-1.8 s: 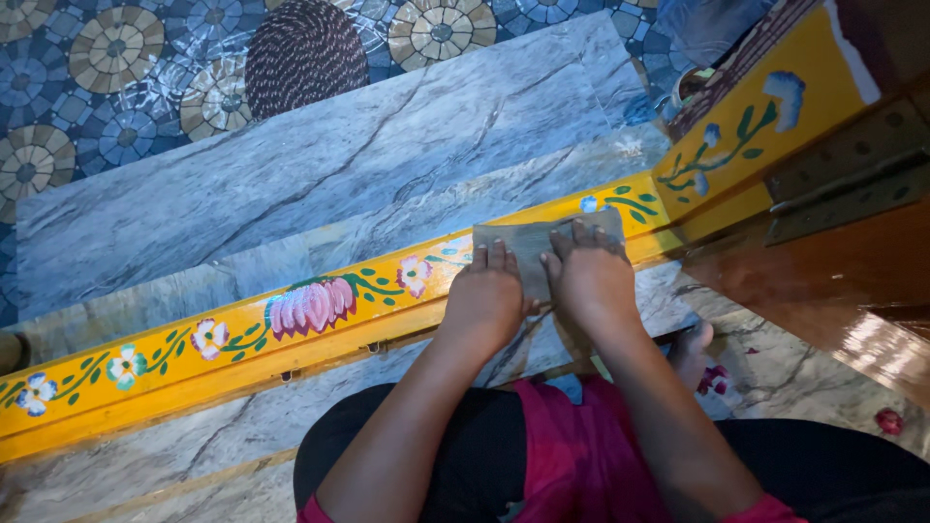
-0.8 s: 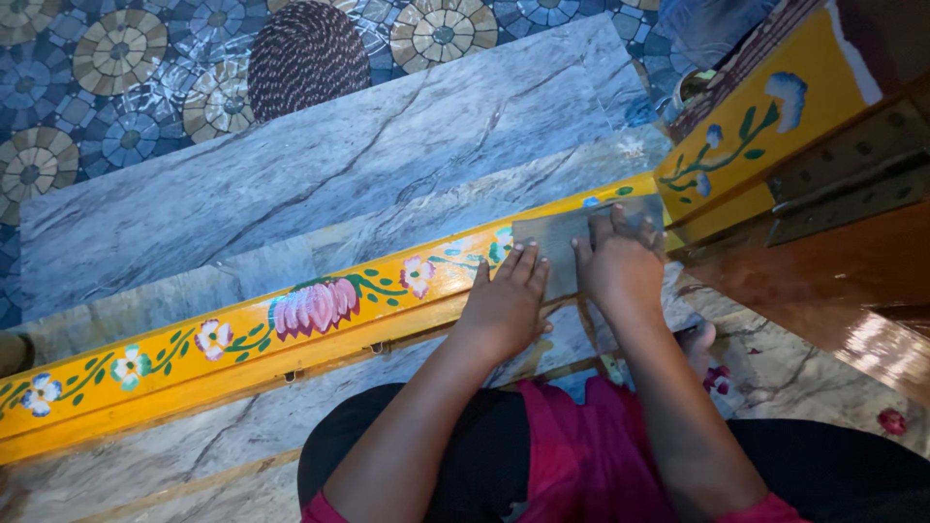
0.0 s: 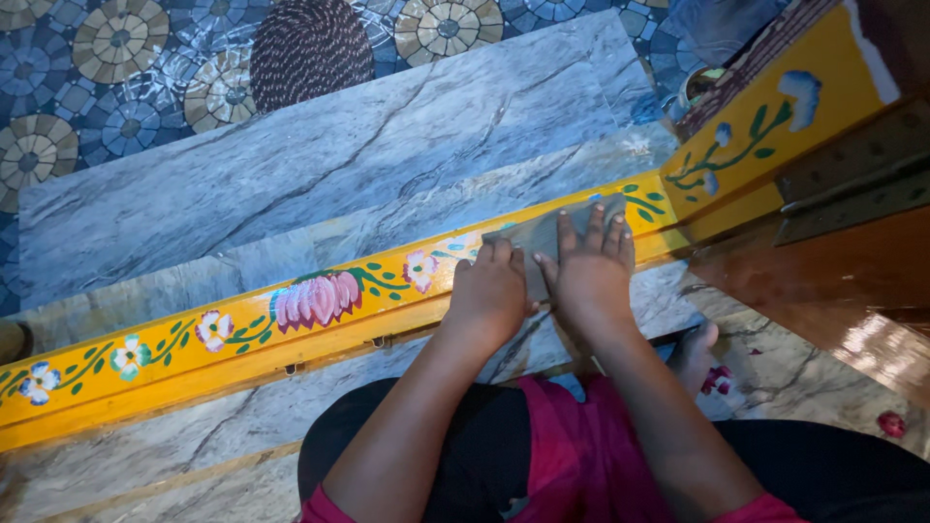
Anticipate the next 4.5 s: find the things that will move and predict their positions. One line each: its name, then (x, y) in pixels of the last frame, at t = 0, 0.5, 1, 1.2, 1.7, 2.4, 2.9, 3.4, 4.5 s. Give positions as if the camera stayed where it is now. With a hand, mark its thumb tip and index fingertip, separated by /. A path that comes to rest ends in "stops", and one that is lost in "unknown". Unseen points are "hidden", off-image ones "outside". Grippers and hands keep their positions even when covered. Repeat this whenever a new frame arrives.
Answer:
gray cleaning cloth: (551, 244) (521, 251) (507, 258) (503, 262) (496, 258) (513, 251) (528, 254) (551, 257) (580, 253)
left hand: (536, 309)/(517, 253) (517, 294)/(491, 244) (504, 293)/(475, 263) (498, 290)/(473, 265) (498, 303)/(466, 261) (512, 305)/(486, 252) (525, 304)/(500, 256) (541, 311)/(517, 260) (550, 310)/(536, 258)
right hand: (537, 255)/(566, 210) (516, 275)/(531, 224) (507, 280)/(527, 237) (506, 284)/(520, 245) (500, 282)/(516, 242) (521, 262)/(535, 238) (538, 252)/(551, 232) (558, 245)/(592, 210) (572, 237)/(617, 203)

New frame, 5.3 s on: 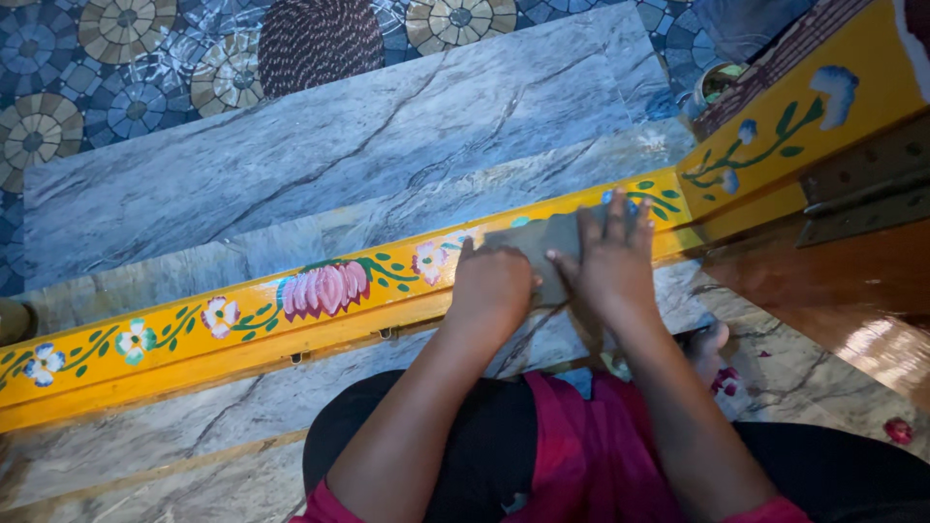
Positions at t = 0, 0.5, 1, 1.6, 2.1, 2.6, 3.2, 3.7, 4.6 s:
gray cleaning cloth: (559, 253) (537, 250) (529, 248) (523, 251) (518, 247) (524, 245) (546, 248) (574, 242) (579, 245)
left hand: (537, 286)/(513, 274) (517, 281)/(507, 270) (523, 308)/(508, 265) (518, 289)/(498, 267) (517, 285)/(501, 268) (526, 313)/(505, 270) (547, 309)/(526, 250) (554, 311)/(540, 252) (553, 309)/(542, 246)
right hand: (553, 257)/(586, 209) (532, 266)/(548, 234) (527, 268)/(541, 235) (524, 270)/(532, 239) (519, 271)/(523, 231) (523, 266)/(530, 230) (545, 253)/(564, 228) (571, 238)/(601, 209) (549, 238)/(603, 186)

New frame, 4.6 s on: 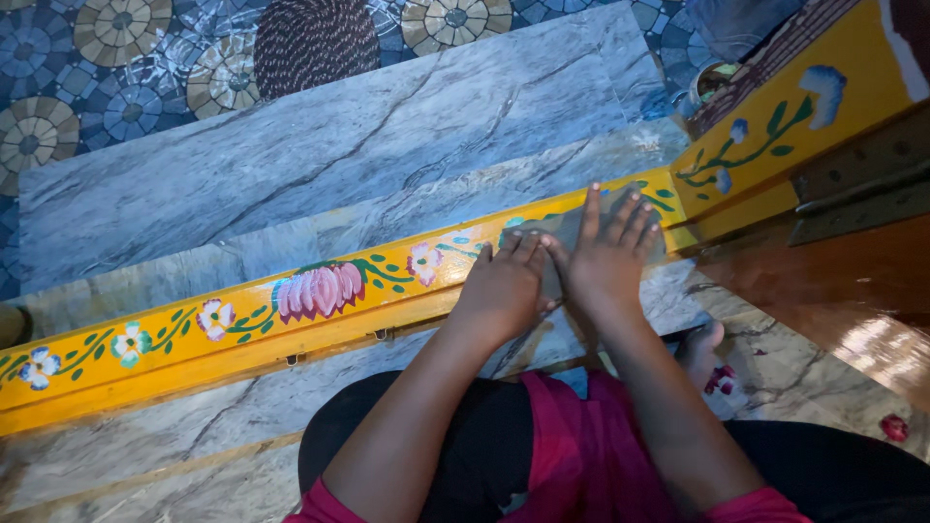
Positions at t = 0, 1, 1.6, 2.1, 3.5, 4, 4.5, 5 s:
gray cleaning cloth: (575, 244) (523, 245) (522, 245) (521, 247) (512, 246) (506, 252) (506, 258) (526, 255)
left hand: (550, 309)/(538, 246) (521, 297)/(492, 251) (516, 293)/(492, 251) (524, 305)/(501, 276) (515, 302)/(489, 257) (506, 300)/(487, 289) (500, 287)/(485, 290) (533, 296)/(502, 294)
right hand: (545, 238)/(598, 185) (529, 264)/(533, 235) (521, 269)/(532, 232) (521, 268)/(531, 230) (513, 273)/(518, 231) (508, 288)/(507, 239) (516, 277)/(514, 253) (538, 250)/(542, 233)

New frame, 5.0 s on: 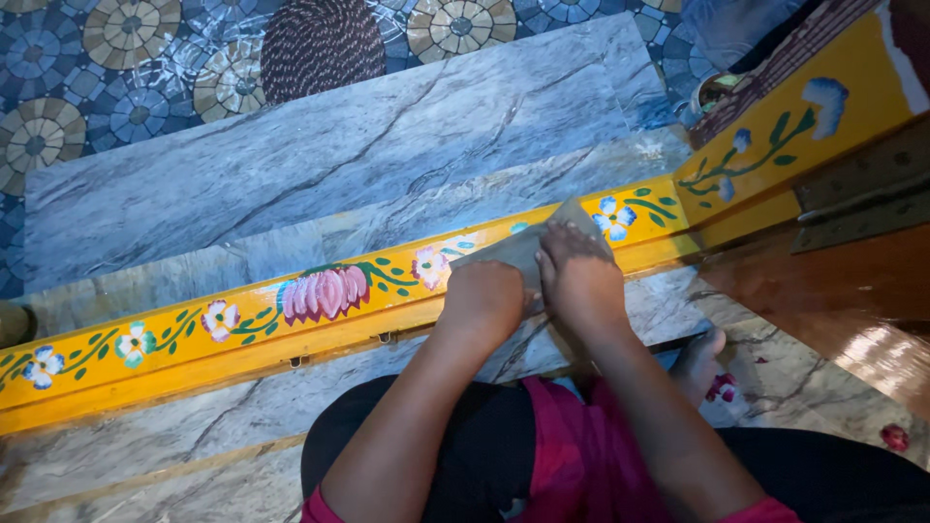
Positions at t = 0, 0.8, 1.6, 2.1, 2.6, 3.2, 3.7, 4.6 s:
gray cleaning cloth: (529, 257) (570, 249) (582, 251) (551, 255) (519, 252) (514, 253) (519, 254) (524, 252)
left hand: (535, 299)/(504, 296) (558, 305)/(535, 257) (561, 310)/(539, 259) (544, 282)/(520, 262) (515, 284)/(495, 266) (517, 288)/(496, 282) (517, 309)/(501, 290) (527, 308)/(499, 268)
right hand: (541, 253)/(545, 236) (581, 240)/(607, 223) (580, 239)/(623, 210) (551, 251)/(589, 227) (522, 273)/(531, 250) (525, 270)/(528, 242) (519, 274)/(529, 243) (529, 265)/(539, 239)

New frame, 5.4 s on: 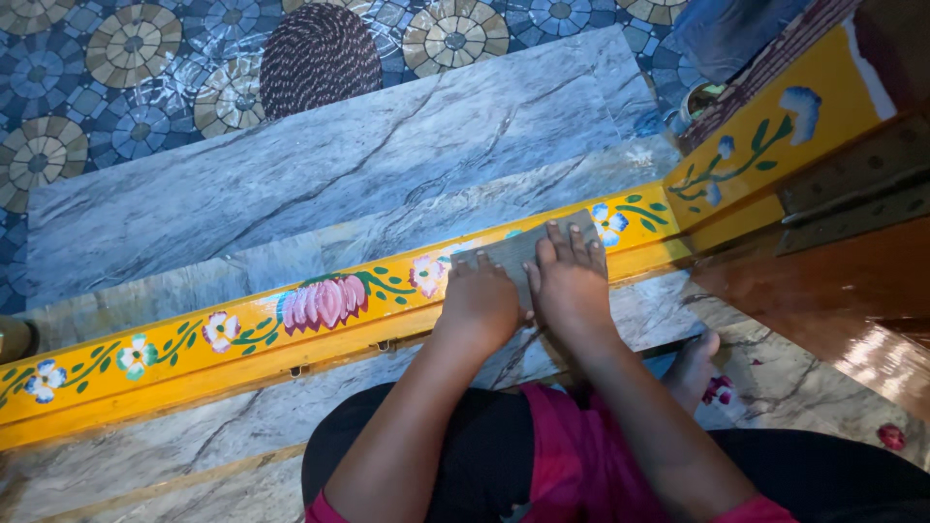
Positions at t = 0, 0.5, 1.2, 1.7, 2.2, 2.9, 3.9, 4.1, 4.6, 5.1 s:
gray cleaning cloth: (523, 259) (529, 269) (525, 269) (523, 267) (518, 259) (533, 257) (568, 250) (540, 256) (465, 274) (477, 267)
left hand: (528, 316)/(495, 268) (535, 322)/(498, 288) (528, 317)/(495, 305) (524, 318)/(493, 306) (528, 310)/(497, 270) (531, 315)/(503, 264) (556, 318)/(530, 255) (535, 317)/(505, 259) (461, 318)/(443, 302) (474, 301)/(462, 292)
right hand: (530, 265)/(545, 246) (533, 269)/(544, 246) (529, 274)/(542, 243) (526, 276)/(542, 242) (522, 273)/(534, 233) (531, 260)/(555, 226) (556, 245)/(586, 207) (520, 262)/(547, 222) (456, 288)/(462, 238) (462, 283)/(465, 231)

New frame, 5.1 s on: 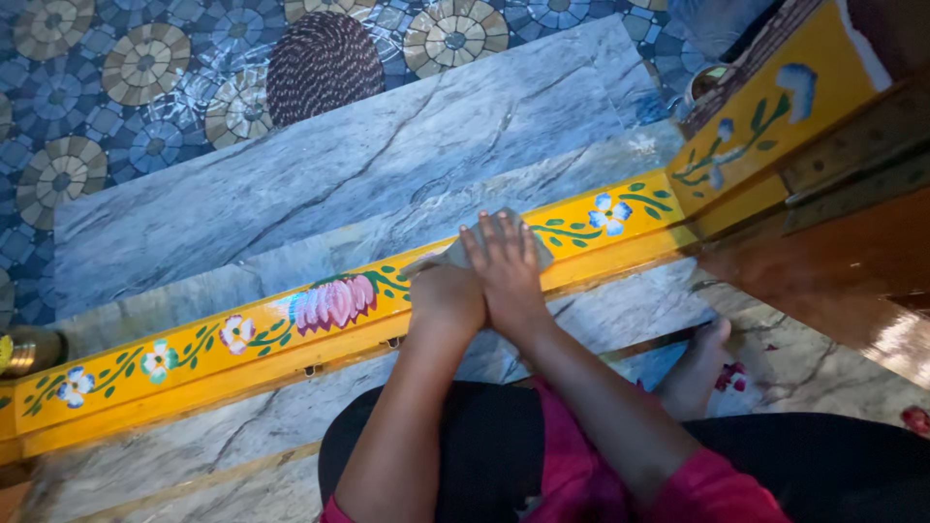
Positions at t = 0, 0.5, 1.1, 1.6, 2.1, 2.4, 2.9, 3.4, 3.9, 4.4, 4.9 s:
gray cleaning cloth: (477, 260) (561, 232) (590, 232) (579, 238) (495, 264) (420, 286) (411, 296) (511, 262) (625, 244) (633, 239) (540, 270)
left hand: (475, 294)/(463, 285) (561, 282)/(520, 242) (555, 264)/(552, 218) (557, 269)/(534, 222) (468, 291)/(452, 249) (393, 323)/(378, 284) (385, 330)/(376, 319) (496, 290)/(484, 275) (618, 284)/(611, 273) (608, 250)/(596, 215) (507, 290)/(498, 256)
right hand: (463, 277)/(464, 225) (539, 243)/(556, 195) (572, 240)/(607, 195) (556, 245)/(591, 199) (471, 278)/(497, 227) (396, 307)/(410, 255) (396, 319)/(400, 264) (503, 284)/(510, 227) (622, 267)/(622, 205) (616, 249)/(631, 201) (518, 289)/(542, 238)

